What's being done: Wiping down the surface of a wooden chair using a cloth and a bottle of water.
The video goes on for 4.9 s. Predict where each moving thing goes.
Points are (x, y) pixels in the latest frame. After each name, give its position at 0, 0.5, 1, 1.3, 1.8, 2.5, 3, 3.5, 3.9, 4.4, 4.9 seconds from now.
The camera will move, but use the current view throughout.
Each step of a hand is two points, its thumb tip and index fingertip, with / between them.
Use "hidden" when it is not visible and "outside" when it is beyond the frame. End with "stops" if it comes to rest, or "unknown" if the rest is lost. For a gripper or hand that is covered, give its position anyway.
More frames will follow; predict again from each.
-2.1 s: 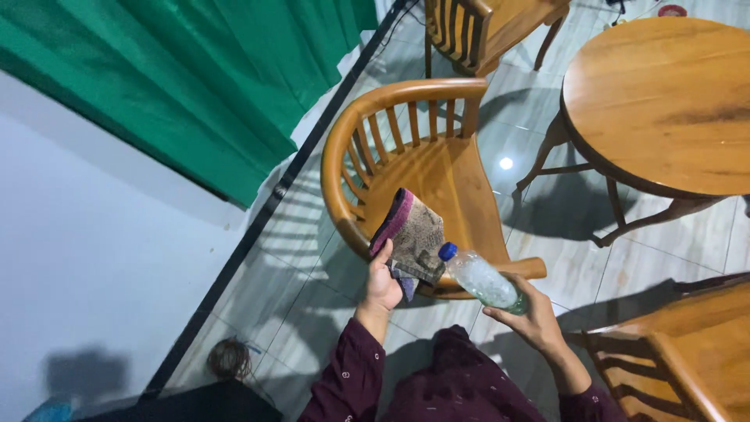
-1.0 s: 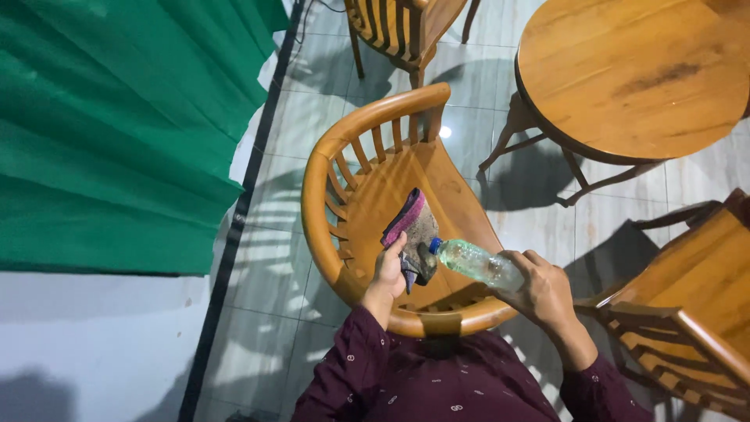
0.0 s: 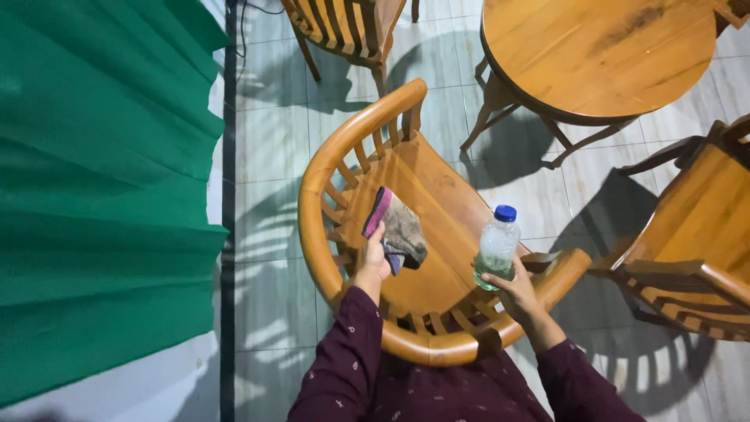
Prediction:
gray cloth with pink stripe: (396, 229) (406, 218) (401, 205) (404, 203) (438, 230) (454, 268) (474, 285) (589, 273) (544, 290) (552, 274) (568, 259)
clear plastic bottle with blue cap: (497, 249) (460, 226) (438, 231) stops
left hand: (381, 219)/(393, 215) (397, 219)/(403, 225) (390, 210)/(395, 206) (399, 202)/(389, 189) (437, 252)/(431, 235) (432, 257)/(418, 243) (463, 275)/(464, 251) (429, 307)/(419, 278) (433, 320)/(419, 289) (430, 315)/(417, 290) (427, 317)/(415, 295)
right hand: (484, 278)/(491, 247) (444, 245)/(454, 232) (434, 245)/(440, 225) (453, 249)/(467, 234) (424, 248)/(435, 238) (481, 284)/(482, 269) (515, 290)/(519, 260) (580, 290)/(591, 271) (511, 310)/(514, 289) (515, 291)/(526, 275) (539, 274)/(547, 258)

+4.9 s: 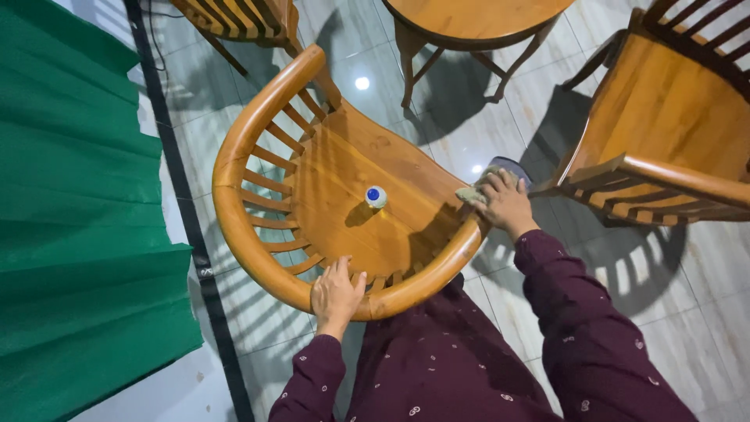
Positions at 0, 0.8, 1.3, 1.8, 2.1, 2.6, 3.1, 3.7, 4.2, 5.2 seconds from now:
gray cloth with pink stripe: (496, 182) (501, 191) (483, 229) (487, 188) (445, 241) (487, 191) (413, 273) (391, 287) (452, 247) (433, 274)
left hand: (363, 272)/(348, 255) (364, 272)/(350, 258) (363, 272)/(352, 258) (361, 271)/(348, 259) (361, 270)/(348, 258) (357, 270)/(342, 258) (367, 281)/(351, 259) (304, 258)/(296, 223) (302, 277)/(304, 246) (297, 265)/(300, 243)
right hand: (472, 204)/(478, 186) (489, 198)/(511, 178) (468, 234)/(501, 225) (467, 213)/(470, 211) (427, 265)/(429, 256) (467, 211)/(468, 199) (404, 302)/(394, 283) (373, 307)/(372, 290) (441, 262)/(451, 243) (407, 287)/(437, 274)

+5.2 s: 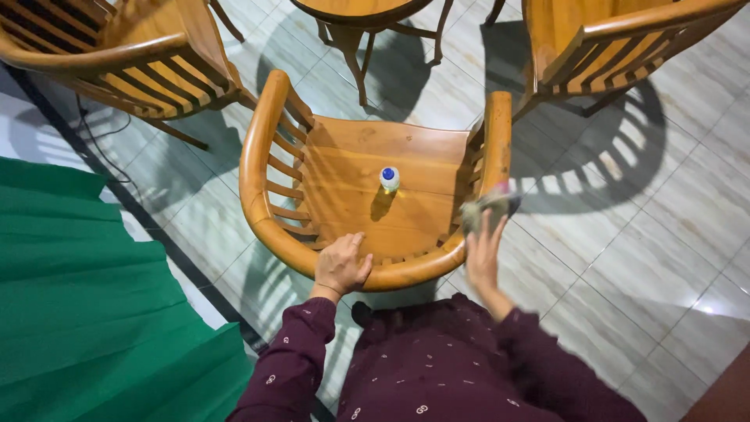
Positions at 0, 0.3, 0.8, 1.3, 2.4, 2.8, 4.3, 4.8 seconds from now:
gray cloth with pink stripe: (489, 209) (471, 212) (456, 221) (487, 185) (452, 238) (368, 268) (354, 271) (292, 260)
left hand: (371, 255)/(363, 234) (368, 258)/(362, 238) (367, 256)/(360, 237) (367, 255)/(359, 237) (327, 246)/(319, 227) (327, 244)/(315, 220) (311, 231)/(307, 211) (268, 252)/(245, 241)
right hand: (472, 232)/(492, 208) (460, 229)/(452, 209) (438, 244)/(446, 237) (481, 199)/(481, 181) (431, 255)/(434, 241) (369, 293)/(358, 266) (361, 297)/(327, 283) (309, 276)/(293, 264)

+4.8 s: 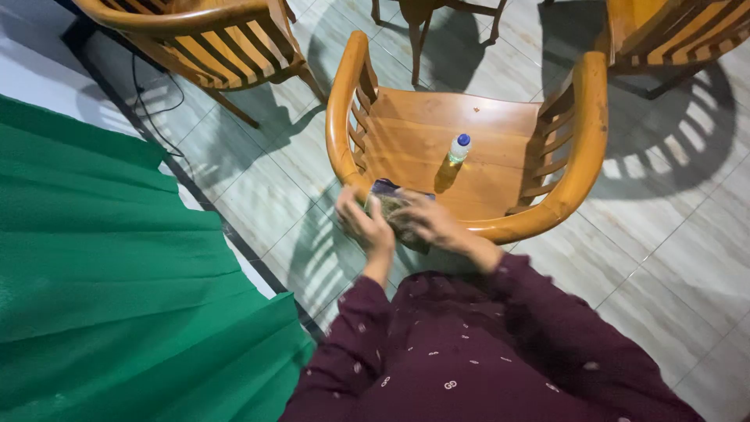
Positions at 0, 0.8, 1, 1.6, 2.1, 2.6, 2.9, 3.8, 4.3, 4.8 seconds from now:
gray cloth with pink stripe: (396, 209) (367, 190) (431, 222) (363, 178) (424, 217) (351, 159) (345, 120) (356, 169) (344, 102) (339, 109)
left hand: (375, 198)/(351, 187) (387, 200)/(351, 186) (458, 239)/(428, 217) (383, 194)/(380, 179) (435, 247)/(441, 218) (358, 181)/(355, 150) (342, 141)/(343, 108) (365, 195)/(349, 154) (342, 125)/(345, 87) (357, 140)/(353, 127)
right hand: (410, 226)/(396, 213) (503, 219)/(501, 211) (500, 217)/(500, 214) (499, 219)/(501, 212) (496, 214)/(500, 210) (496, 213)/(497, 206) (491, 216)/(493, 204) (440, 216)/(446, 207) (443, 215)/(458, 201) (447, 209)/(462, 197)

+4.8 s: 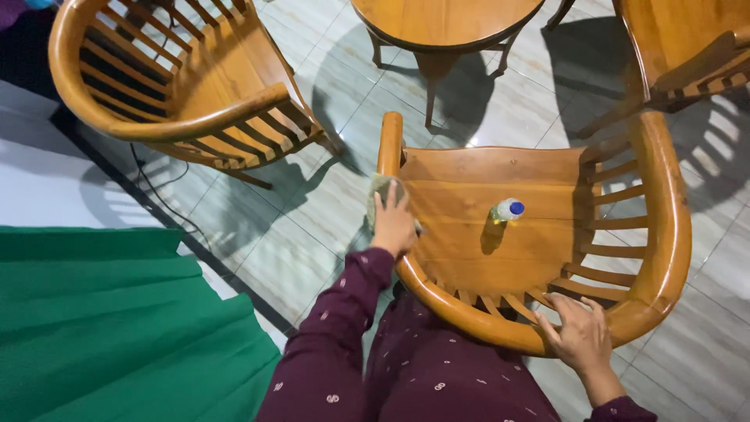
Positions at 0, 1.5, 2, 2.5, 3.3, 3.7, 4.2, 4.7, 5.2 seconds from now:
gray cloth with pink stripe: (390, 202) (400, 122) (387, 191) (398, 238) (396, 130) (384, 152) (410, 257) (474, 303) (407, 207)
left hand: (415, 233)/(407, 218) (400, 134)/(409, 110) (382, 197)/(379, 178) (401, 260)/(403, 227) (393, 136)/(404, 119) (382, 151)/(376, 134) (400, 288)/(424, 250) (470, 324)/(494, 300) (401, 215)/(412, 200)

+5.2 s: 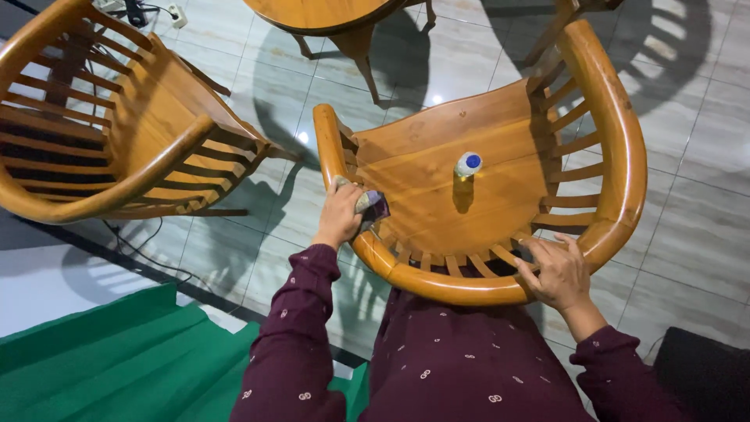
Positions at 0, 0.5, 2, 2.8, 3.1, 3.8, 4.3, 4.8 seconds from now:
gray cloth with pink stripe: (362, 202) (412, 256) (403, 191) (403, 157) (397, 154) (391, 152) (389, 146) (395, 149)
clear plastic bottle with blue cap: (468, 165) (468, 165) (468, 165) (472, 156) (438, 137) (428, 142) (468, 133) (463, 138)
left hand: (358, 211)/(364, 192) (432, 274)/(427, 263) (398, 187)/(395, 182) (398, 156)/(400, 152) (394, 157)/(390, 157) (388, 153)/(388, 155) (385, 147)/(383, 147) (389, 150)/(384, 145)
right hand: (517, 258)/(523, 241) (516, 258)/(523, 241) (430, 181)/(418, 187) (461, 166)/(488, 149) (444, 163)/(445, 133) (444, 172)/(442, 144) (461, 153)/(484, 131) (447, 180)/(452, 181)

